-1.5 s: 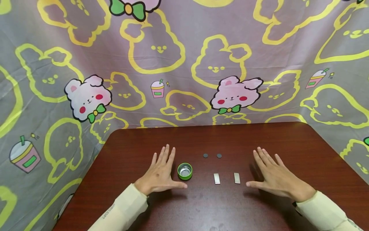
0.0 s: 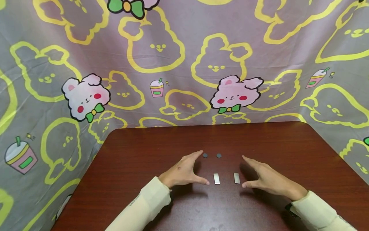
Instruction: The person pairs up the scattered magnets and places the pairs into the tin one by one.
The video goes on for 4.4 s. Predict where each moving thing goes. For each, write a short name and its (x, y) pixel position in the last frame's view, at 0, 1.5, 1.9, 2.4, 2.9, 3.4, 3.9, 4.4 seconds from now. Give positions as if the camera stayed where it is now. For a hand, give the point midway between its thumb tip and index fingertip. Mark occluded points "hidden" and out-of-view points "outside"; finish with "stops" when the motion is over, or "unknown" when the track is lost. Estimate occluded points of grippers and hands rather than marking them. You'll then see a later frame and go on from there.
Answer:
silver rectangular magnet: (236, 178) (237, 177) (237, 178) (236, 178) (232, 178) (228, 178) stops
left hand: (206, 167) (219, 177) (219, 177) (220, 177) (222, 177) (224, 178) (223, 175) (214, 169)
right hand: (242, 171) (236, 176) (237, 177) (235, 178) (231, 179) (228, 179) stops

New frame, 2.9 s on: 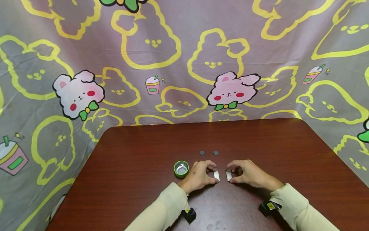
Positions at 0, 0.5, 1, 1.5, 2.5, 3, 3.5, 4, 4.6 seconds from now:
silver rectangular magnet: (216, 175) (221, 176) (221, 176) (220, 176) (220, 176) (220, 176) (220, 176) (220, 172) (214, 167)
silver rectangular magnet: (229, 175) (225, 176) (225, 176) (225, 176) (225, 176) (225, 176) (225, 175) (225, 172) (220, 167)
left hand: (219, 175) (221, 175) (220, 172) (211, 167) (186, 164) (184, 168) stops
right hand: (228, 176) (225, 176) (225, 176) (224, 176) (223, 177) (224, 178) (224, 177) (223, 172) (217, 167)

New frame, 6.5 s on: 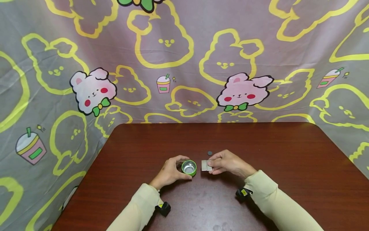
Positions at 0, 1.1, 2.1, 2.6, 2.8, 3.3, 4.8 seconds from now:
silver rectangular magnet: (204, 166) (196, 166) (195, 166) (193, 165) (189, 167) (189, 167) (188, 170)
silver rectangular magnet: (209, 166) (201, 166) (199, 166) (197, 166) (194, 166) (193, 165) (190, 167)
right hand: (207, 165) (199, 166) (201, 166) (198, 165) (197, 165) stops

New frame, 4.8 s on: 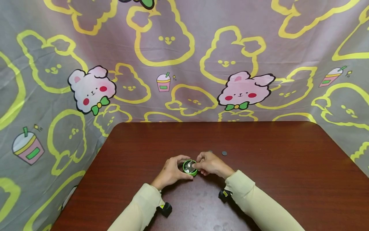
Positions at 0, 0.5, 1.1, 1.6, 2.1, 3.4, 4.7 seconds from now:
left hand: (192, 170) (192, 169) (197, 164) (204, 157) (210, 153) (211, 152) (214, 154)
right hand: (195, 165) (195, 164) (202, 161) (215, 161) (222, 157) (225, 153) (220, 155)

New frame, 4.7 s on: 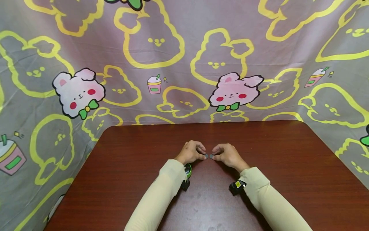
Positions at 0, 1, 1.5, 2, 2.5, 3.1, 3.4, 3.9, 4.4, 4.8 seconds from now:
dark round magnet: (206, 156) (206, 156) (206, 156) (208, 156) (208, 156) (209, 158) (209, 159) (205, 160) (200, 162) (196, 163)
dark round magnet: (211, 156) (211, 156) (211, 156) (212, 155) (211, 155) (211, 155) (210, 156) (207, 157) (202, 159) (198, 160)
left hand: (206, 155) (194, 155) (187, 162) (184, 169) stops
right hand: (213, 155) (211, 157) (211, 157) (211, 155) (210, 154) (210, 156) (210, 156) (206, 158) (202, 160) (198, 160)

